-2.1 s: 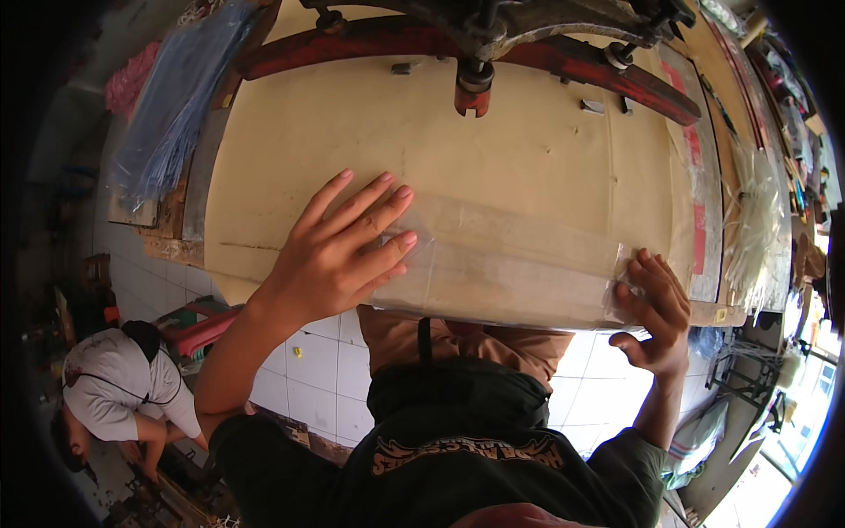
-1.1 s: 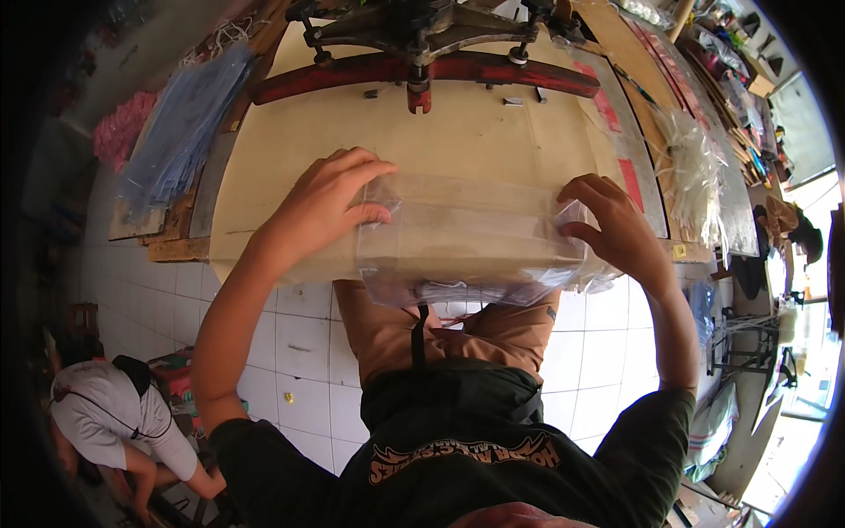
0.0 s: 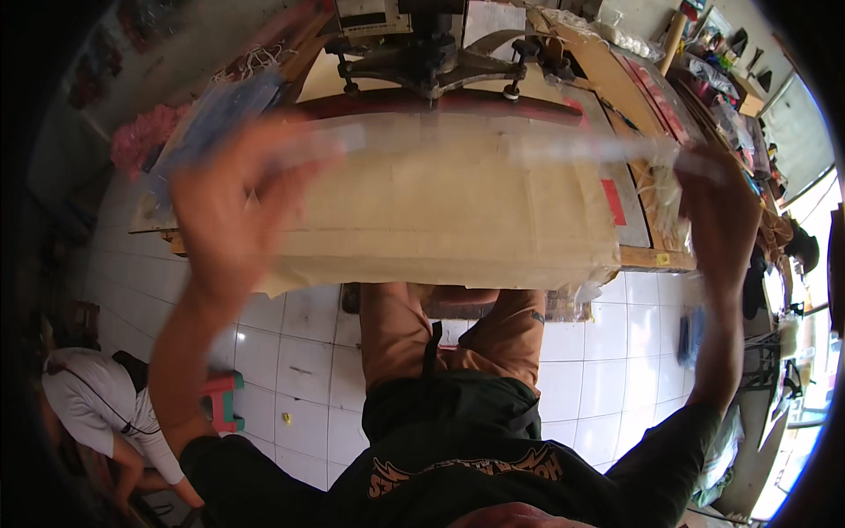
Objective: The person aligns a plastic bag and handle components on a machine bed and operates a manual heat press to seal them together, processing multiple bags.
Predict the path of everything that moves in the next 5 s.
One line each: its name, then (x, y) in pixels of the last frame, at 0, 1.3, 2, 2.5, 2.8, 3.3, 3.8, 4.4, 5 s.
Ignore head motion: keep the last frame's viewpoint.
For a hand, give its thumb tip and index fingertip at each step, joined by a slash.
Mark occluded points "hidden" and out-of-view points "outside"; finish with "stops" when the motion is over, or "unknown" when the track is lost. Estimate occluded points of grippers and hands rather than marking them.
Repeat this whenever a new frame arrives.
clear plastic bag: (482, 158) (459, 251) (456, 173) (454, 142) (456, 123) (462, 115) (459, 115) (454, 106) (440, 97)
left hand: (304, 158)/(310, 132) (378, 323)/(348, 331) (368, 205)/(344, 203) (383, 136)/(364, 134) (376, 127)/(376, 121) (381, 117)/(377, 113) (380, 116)/(376, 113) (309, 54)/(311, 67) (398, 41)/(396, 44)
right hand: (676, 172)/(676, 152) (577, 309)/(574, 300) (557, 218)/(550, 218) (530, 153)/(536, 150) (529, 138)/(534, 134) (531, 124)/(530, 120) (534, 117)/(530, 109) (525, 126)/(525, 107) (536, 133)/(535, 113)

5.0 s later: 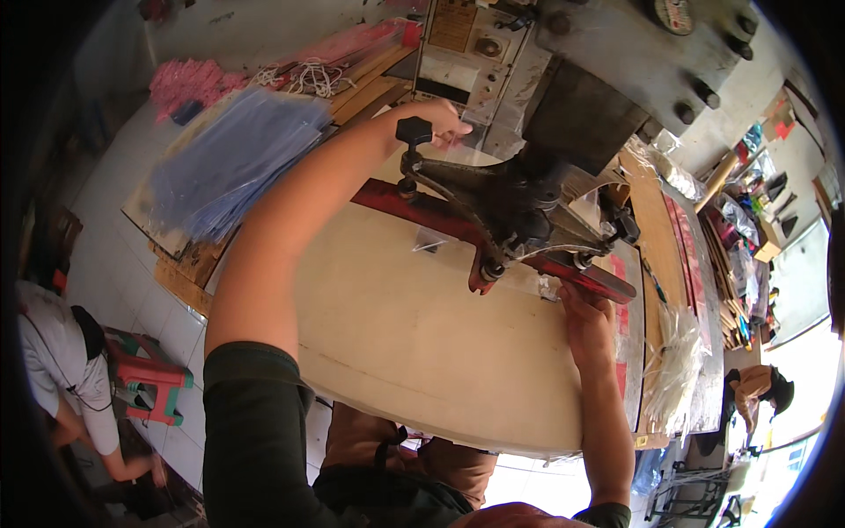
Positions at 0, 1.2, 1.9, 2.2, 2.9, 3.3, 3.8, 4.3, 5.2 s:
clear plastic bag: (491, 218) (518, 209) (520, 214) (518, 210) (514, 219) (513, 220) (514, 225) (510, 225) (496, 217)
left hand: (469, 131)/(465, 131) (372, 117)/(354, 103) (419, 256)/(430, 221) (419, 257)/(431, 222) (410, 261)/(422, 229) (404, 260)/(414, 230) (405, 261)/(414, 232) (400, 265)/(413, 233) (404, 268)/(417, 233)
right hand: (574, 297)/(580, 272) (582, 297)/(585, 263) (600, 286)/(596, 264) (584, 316)/(575, 302) (550, 315)/(562, 283) (547, 320)/(564, 286) stops

